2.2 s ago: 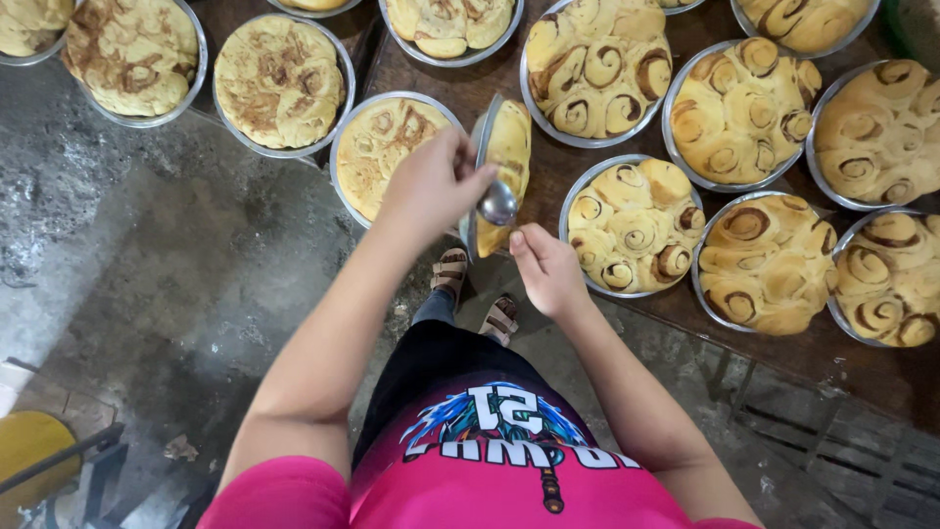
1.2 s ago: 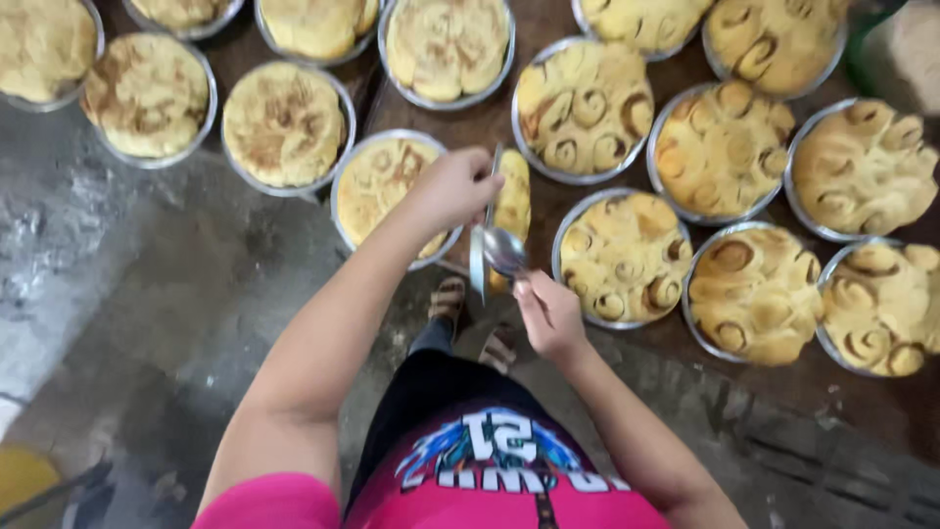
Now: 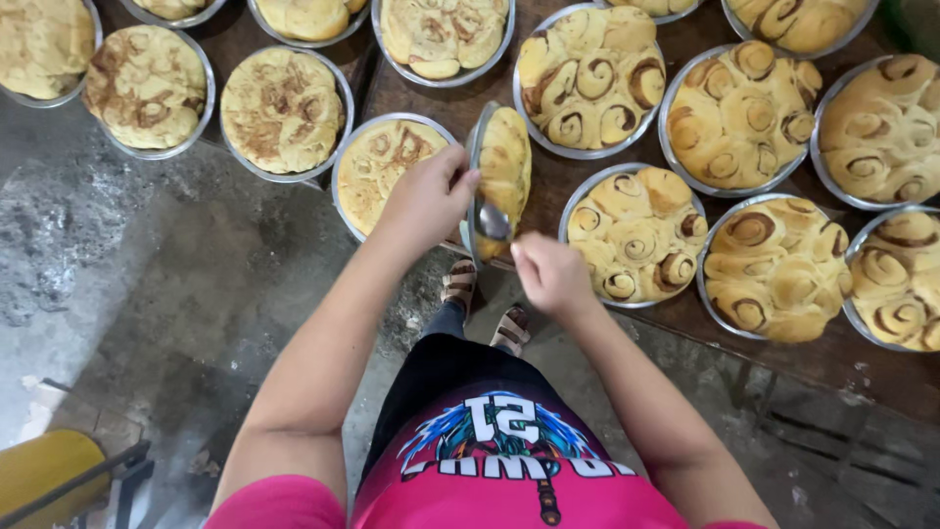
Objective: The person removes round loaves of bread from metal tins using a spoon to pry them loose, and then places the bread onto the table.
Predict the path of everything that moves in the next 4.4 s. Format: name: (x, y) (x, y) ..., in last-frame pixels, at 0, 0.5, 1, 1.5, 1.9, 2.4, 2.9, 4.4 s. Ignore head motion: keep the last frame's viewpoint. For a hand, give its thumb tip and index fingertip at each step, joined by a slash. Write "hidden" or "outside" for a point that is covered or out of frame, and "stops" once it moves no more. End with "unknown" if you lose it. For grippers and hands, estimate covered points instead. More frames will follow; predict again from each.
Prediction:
round metal tin: (480, 179) (479, 173) (481, 184) (475, 168) (466, 172) (472, 184) (470, 177) (517, 197)
round swirled bread loaf: (505, 173) (506, 164) (507, 176) (500, 157) (490, 166) (499, 179) (495, 172) (570, 215)
left hand: (474, 171)/(460, 171) (477, 203)/(465, 203) (486, 192)/(467, 189) (482, 187)/(465, 192) (465, 177)/(454, 177) (482, 205)/(462, 200) (466, 174)/(447, 178) (521, 281)/(508, 272)
right hand: (516, 243)/(525, 257) (512, 247)/(520, 257) (506, 254)/(513, 263) (522, 246)/(522, 255) (503, 252)/(515, 258) (510, 251)/(522, 262) (509, 259)/(515, 264) (589, 234)/(557, 215)

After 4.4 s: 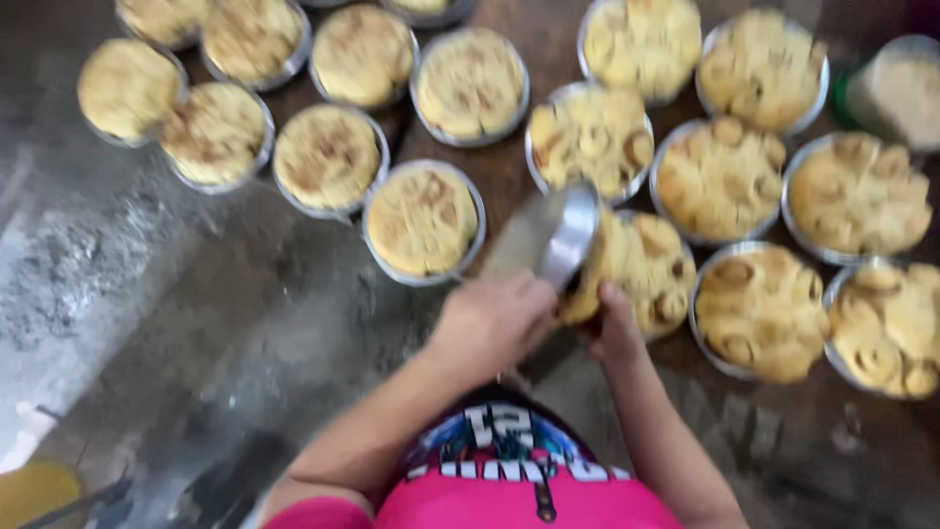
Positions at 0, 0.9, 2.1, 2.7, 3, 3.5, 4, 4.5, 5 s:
metal spoon: hidden hidden hidden (627, 95) (657, 204) (698, 323) (597, 330) (591, 348) (593, 341)
round metal tin: (546, 247) (520, 240) (433, 178) (498, 71) (529, 35) hidden hidden hidden hidden
round swirled bread loaf: (590, 269) (572, 262) (505, 167) (516, 63) (537, 31) hidden hidden hidden hidden
round metal tin: (646, 276) (646, 276) (646, 276) (646, 276) (646, 276) (646, 276) (630, 280) (656, 315) (656, 302)
round swirled bread loaf: (646, 273) (646, 273) (646, 273) (646, 273) (646, 273) (646, 273) (644, 275) (674, 311) (677, 302)
left hand: (546, 319)/(535, 310) (501, 311)/(479, 322) (403, 198)/(409, 205) (445, 83)/(455, 87) (488, 20)/(489, 35) (539, 207)/(536, 206) (566, 317)/(567, 313) (577, 305)/(563, 303) (599, 291)/(580, 285)
right hand: (607, 289)/(578, 271) (660, 284)/(605, 239) (590, 167)/(539, 154) (602, 122)/(601, 130) (641, 231)/(640, 230) (703, 358)/(703, 351) (619, 356)/(628, 363) (606, 367)/(609, 366) (606, 360)/(609, 364)

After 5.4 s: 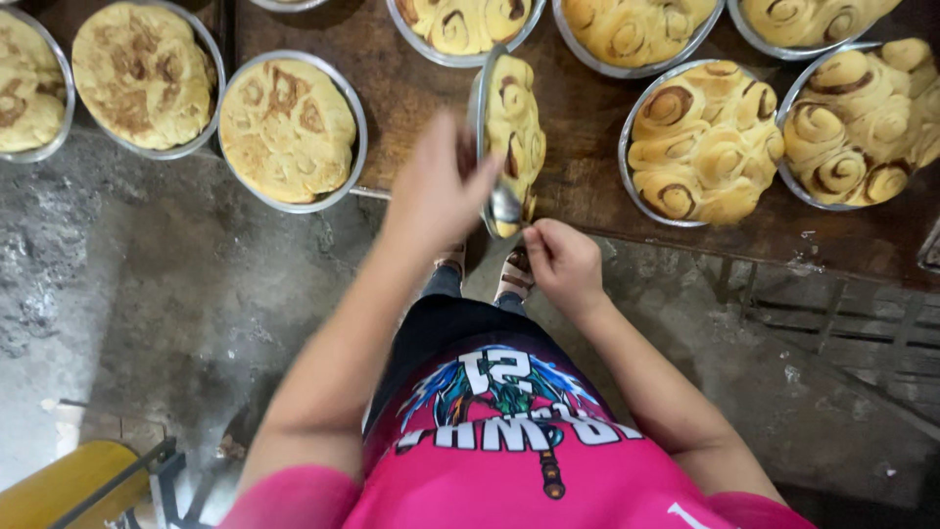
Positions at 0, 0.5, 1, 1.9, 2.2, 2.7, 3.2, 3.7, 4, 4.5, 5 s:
metal spoon: (510, 207) (517, 205) (527, 188) (515, 183) (504, 208) (498, 191) (484, 192) (475, 203) (575, 171) hidden hidden
round metal tin: (488, 143) (493, 137) (495, 115) (477, 129) (471, 160) (469, 130) (458, 125) (452, 138) (463, 124) (526, 127) (415, 198)
round swirled bread loaf: (514, 132) (515, 130) (527, 115) (508, 129) (502, 151) (499, 128) (485, 119) (476, 133) (494, 129) (576, 158) (642, 159)
left hand: (498, 155)/(463, 144) (497, 118)/(481, 102) (511, 170)/(496, 166) (491, 165)/(472, 158) (485, 132)/(460, 135) (473, 139)/(456, 147) (450, 109)/(430, 119) (441, 137)/(422, 136) (474, 152)/(463, 148) (565, 188)/(544, 188) (340, 240)/(346, 242)
right hand: (528, 231)/(534, 237) (539, 227)/(542, 229) (544, 222)/(547, 226) (532, 219)/(535, 223) (516, 231)/(522, 239) (515, 213)/(520, 216) (504, 214)/(513, 218) (495, 221)/(507, 231) (523, 207)/(546, 165) (595, 207)/(569, 182) (712, 196)/(681, 142)

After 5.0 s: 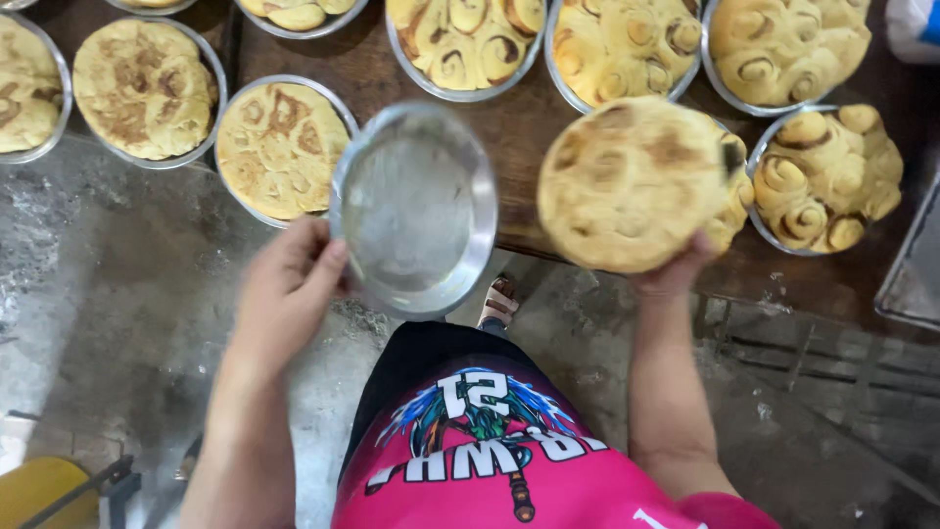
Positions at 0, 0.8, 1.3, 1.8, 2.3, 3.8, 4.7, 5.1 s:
metal spoon: hidden hidden hidden (561, 155) (568, 186) (513, 194) (514, 191) (522, 191)
round metal tin: (413, 210) (479, 180) (441, 198) (363, 94) (458, 11) stops
round swirled bread loaf: (632, 184) (479, 185) (446, 199) (365, 92) (458, 9) stops
round metal tin: (466, 38) (466, 38) outside (481, 117) (492, 136) (481, 145) (485, 160) (488, 147)
round swirled bread loaf: (467, 34) (467, 34) outside (483, 111) (491, 134) (503, 133) (507, 149) (512, 142)
left hand: (341, 246)/(345, 249) (423, 222)/(421, 220) (392, 232)/(395, 225) (287, 123)/(298, 121) (399, 93)/(386, 72) (502, 194)/(487, 190) (496, 184)/(476, 182) (509, 171)/(483, 158)
right hand: (698, 220)/(669, 169) (533, 176)/(533, 173) (512, 33)/(509, 26) (533, 186)/(539, 175) (557, 217)/(557, 209) (537, 222)/(539, 223) (537, 217)/(539, 219) (537, 215)/(541, 215)

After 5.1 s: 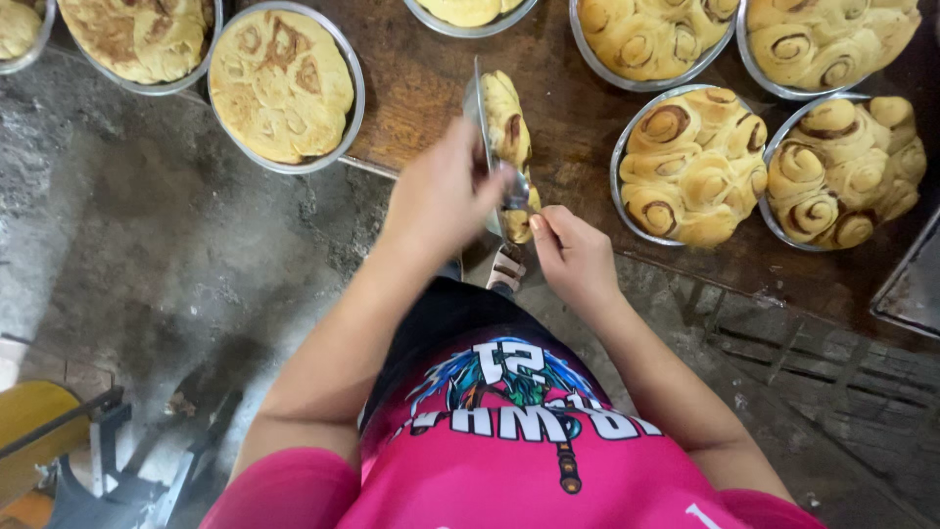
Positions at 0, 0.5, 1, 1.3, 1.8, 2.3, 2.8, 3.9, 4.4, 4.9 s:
metal spoon: (519, 195) (518, 205) (531, 188) (513, 179) (492, 195) (559, 143) (596, 126) hidden (500, 104) outside
round metal tin: (480, 147) (484, 159) (476, 139) (473, 159) (452, 138) (500, 127) (494, 127) (441, 165) (445, 139) (387, 81)
round swirled bread loaf: (508, 144) (509, 155) (506, 143) (500, 144) (471, 133) (539, 152) (557, 158) (496, 111) (447, 141) (373, 77)
left hand: (506, 174)/(478, 158) (502, 158)/(478, 157) (503, 167)/(477, 163) (490, 135)/(469, 129) (446, 131)/(430, 126) (536, 172)/(517, 162) (533, 172)/(508, 166) (409, 195)/(410, 197) (408, 192)/(412, 188) (316, 120)/(336, 123)
right hand: (533, 224)/(537, 224) (532, 237)/(531, 246) (543, 229)/(543, 231) (532, 215)/(537, 221) (514, 220)/(525, 226) (529, 206)/(545, 160) (579, 200)/(549, 168) (600, 111)/(535, 98) (509, 126)/(508, 133) outside

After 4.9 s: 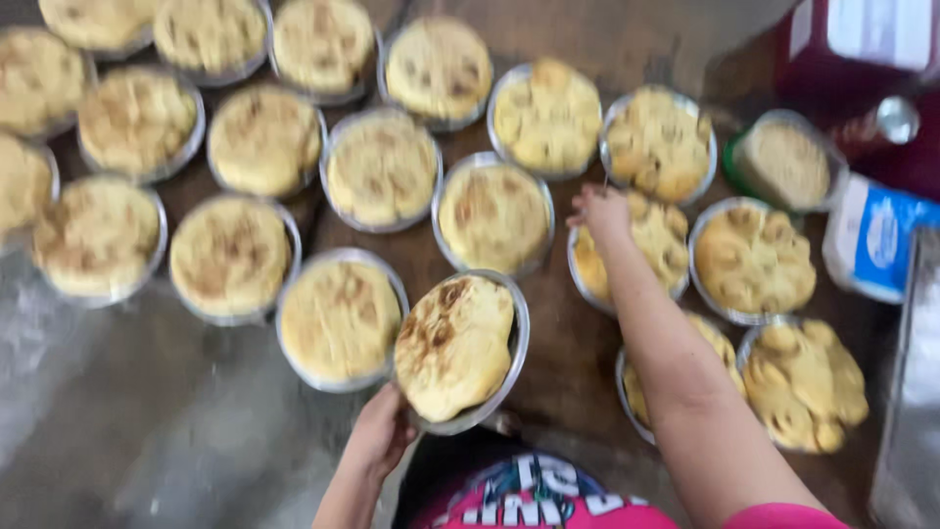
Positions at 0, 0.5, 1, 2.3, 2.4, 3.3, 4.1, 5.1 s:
metal spoon: (594, 258) (632, 142) hidden (554, 428) (545, 434) (559, 426) (567, 380) (572, 381)
round metal tin: (466, 351) (446, 198) (546, 165) hidden hidden hidden hidden hidden
round swirled bread loaf: (454, 347) (446, 193) (551, 162) hidden hidden hidden hidden hidden
round metal tin: (543, 122) (566, 139) (762, 250) (531, 408) (531, 407) (531, 419) (551, 419) (504, 405)
round swirled bread loaf: (546, 118) (563, 132) (761, 241) (556, 400) (556, 400) (559, 422) (569, 420) (540, 409)
left hand: (401, 379)/(415, 380) (386, 216)/(397, 217) (512, 169)/(509, 174) (532, 439)/(518, 429) (532, 437)/(519, 430) (544, 437)/(526, 434) (564, 452)/(548, 444) (505, 368)/(494, 367)
right hand: (588, 180)/(582, 178) (604, 164)/(606, 165) (843, 336)/(849, 339) (577, 471)/(576, 470) (567, 467)/(574, 476) (578, 461)/(589, 473) (553, 433)/(555, 390) (540, 452)/(561, 378)

